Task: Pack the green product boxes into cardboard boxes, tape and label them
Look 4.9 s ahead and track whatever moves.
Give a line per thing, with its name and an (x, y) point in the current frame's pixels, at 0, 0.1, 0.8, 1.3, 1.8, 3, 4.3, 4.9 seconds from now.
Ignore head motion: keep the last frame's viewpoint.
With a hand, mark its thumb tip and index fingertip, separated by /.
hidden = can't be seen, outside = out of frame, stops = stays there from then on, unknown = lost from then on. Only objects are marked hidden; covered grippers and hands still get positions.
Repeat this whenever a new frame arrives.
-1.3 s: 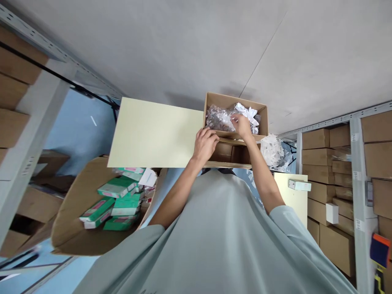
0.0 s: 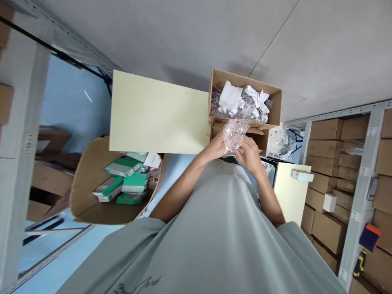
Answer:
crumpled clear plastic wrap: (235, 136) (230, 140) (235, 147) (246, 150) (246, 145) hidden (244, 140) hidden
clear plastic wrap sheet: (246, 109) (246, 109) (246, 109) (246, 109) (246, 109) (261, 121) (239, 153) (233, 143)
left hand: (240, 138)/(240, 121) (234, 139)/(237, 120) (229, 144)/(234, 137) (244, 150)/(249, 149) (243, 150)/(243, 147) (255, 140)/(251, 109) (237, 153)/(236, 145) (224, 157)/(226, 159)
right hand: (232, 148)/(227, 144) (229, 151)/(224, 150) (236, 157)/(243, 148) (249, 148)/(246, 146) (253, 138)/(250, 138) (279, 128)/(278, 127) (243, 151)/(239, 147) (248, 148)/(246, 148)

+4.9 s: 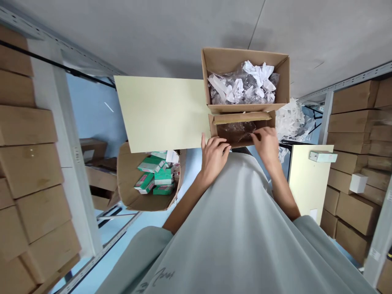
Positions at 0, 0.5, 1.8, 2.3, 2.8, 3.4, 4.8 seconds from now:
small cardboard shipping box: (241, 131) (255, 141) (362, 211) outside outside outside (325, 185)
green and white product box: (323, 157) (323, 157) (323, 157) (322, 156) (366, 210) (333, 199) (306, 172)
clear plastic wrap sheet: (238, 130) (248, 138) (321, 190) (321, 190) hidden hidden (287, 173)
left hand: (229, 146)/(232, 148) (232, 148)/(239, 133) (340, 177)/(341, 174) (315, 161)/(315, 152) (357, 195)/(369, 199) (327, 188)/(336, 190) (280, 172)/(287, 154)
right hand: (254, 134)/(253, 134) (269, 154)/(274, 143) (332, 213)/(334, 214) (350, 221)/(348, 219) (363, 229)/(382, 228) (329, 212)/(335, 207) (302, 188)/(308, 185)

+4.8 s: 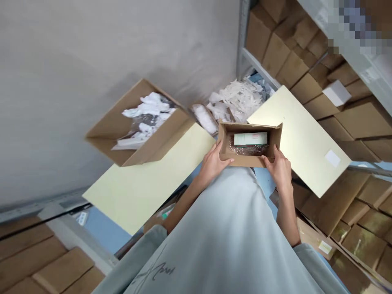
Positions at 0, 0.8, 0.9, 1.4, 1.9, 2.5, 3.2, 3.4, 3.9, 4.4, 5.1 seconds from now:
small cardboard shipping box: (249, 145) (106, 175) (93, 176) (115, 169) (124, 166) (135, 160) (124, 164) (124, 164) (124, 164) (124, 164) (141, 167)
green and white product box: (251, 139) (128, 162) (119, 162) (119, 162) (119, 162) (119, 162) hidden hidden hidden hidden hidden
clear plastic wrap sheet: (248, 150) (164, 162) (165, 161) (165, 161) (165, 161) (165, 161) hidden hidden hidden hidden hidden
white packing sheet: (127, 144) (127, 144) (127, 144) (96, 134) (122, 167) (94, 178) (94, 178) (94, 178) (94, 178) (116, 175) (139, 172)
clear plastic bag: hidden hidden hidden hidden (86, 127) (74, 126) (115, 151) (137, 157) (155, 156) (159, 156) (160, 159)
left hand: (231, 159)/(223, 139) (152, 184)/(132, 177) (143, 183)/(123, 176) (132, 171)/(115, 164) (110, 165)/(117, 157) (111, 162)/(107, 155) (120, 153)/(125, 152) (147, 168)/(148, 163) (157, 163)/(160, 153) (154, 162)/(152, 153) (136, 188)/(131, 182)
right hand: (263, 155)/(271, 144) (154, 147)/(154, 138) (128, 142)/(127, 134) (98, 139)/(108, 136) (131, 156)/(132, 149) (78, 121)/(100, 121) (119, 153)/(117, 138) (139, 155)/(143, 153) (156, 156)/(153, 158) (164, 153)/(159, 151) (172, 148)/(180, 138)

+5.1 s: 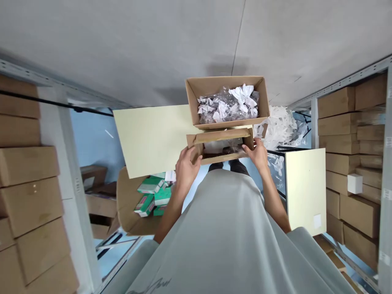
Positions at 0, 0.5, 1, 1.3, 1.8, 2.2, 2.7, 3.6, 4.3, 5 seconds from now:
small cardboard shipping box: (222, 146) (254, 164) (324, 201) (335, 205) (331, 204) (331, 202) (330, 203) (330, 201) (324, 198) (325, 196)
white packing sheet: (214, 147) (243, 158) (312, 187) (320, 191) (312, 183) (312, 183) (312, 183) hidden hidden hidden
clear plastic bag: (232, 147) (257, 166) (318, 204) (330, 208) (323, 199) (325, 195) (317, 192) (320, 197) hidden hidden
left hand: (199, 156)/(196, 147) (229, 165)/(231, 149) (307, 182)/(313, 175) (315, 186)/(325, 179) (314, 193)/(328, 184) (314, 194)/(321, 187) (317, 193)/(320, 188) (314, 196)/(313, 189) (322, 186)/(319, 178) (323, 182)/(325, 175)
right hand: (244, 145)/(251, 141) (275, 169)/(270, 171) (327, 216)/(318, 214) (336, 221)/(332, 218) (328, 205)/(323, 201) (322, 198)/(317, 195) (316, 197)/(314, 194) (335, 208)/(339, 210) (325, 208)/(319, 205) (327, 207)/(321, 204)

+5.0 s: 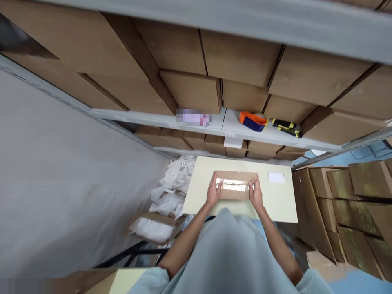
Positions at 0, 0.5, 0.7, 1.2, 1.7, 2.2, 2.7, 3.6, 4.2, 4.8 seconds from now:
orange and blue tape dispenser: (253, 122) (253, 122) (248, 119) (250, 122) (238, 172) (232, 184) (240, 196) (248, 188) (240, 183) (242, 184)
left hand: (221, 180)/(218, 171) (234, 155)/(242, 143) (245, 130)/(248, 116) (240, 152)/(241, 142) (229, 187)/(232, 181) (210, 188)/(213, 173) (215, 203)/(221, 203) (208, 182)/(206, 182) (214, 179)/(213, 179) (222, 180)/(218, 181)
right hand: (251, 182)/(249, 184) (252, 145)/(249, 144) (252, 126)/(254, 120) (253, 132)/(255, 127) (231, 186)/(230, 177) (226, 201)/(227, 190) (245, 203)/(242, 204) (246, 196)/(254, 193) (233, 188)/(247, 185) (234, 191)/(248, 188)

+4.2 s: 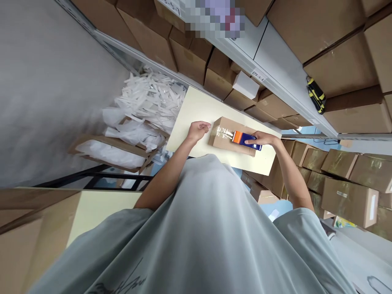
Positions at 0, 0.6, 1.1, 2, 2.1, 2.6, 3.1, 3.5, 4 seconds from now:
orange and blue tape dispenser: (247, 140) (247, 142) (276, 152) (261, 151) (264, 151) (301, 93) (294, 67) (293, 72) (293, 72)
left hand: (213, 127)/(211, 126) (223, 131)/(217, 131) (222, 130)/(217, 130) (217, 129)/(214, 127) (223, 130)/(220, 125) (281, 115)/(301, 98) (254, 120)/(260, 107) (225, 134)/(219, 130) (222, 131)/(218, 133)
right hand: (244, 145)/(252, 145) (241, 147)/(251, 148) (274, 156)/(278, 160) (258, 152)/(258, 154) (262, 153)/(262, 154) (295, 106)/(298, 97) (290, 88)/(299, 71) (245, 143)/(254, 141) unknown

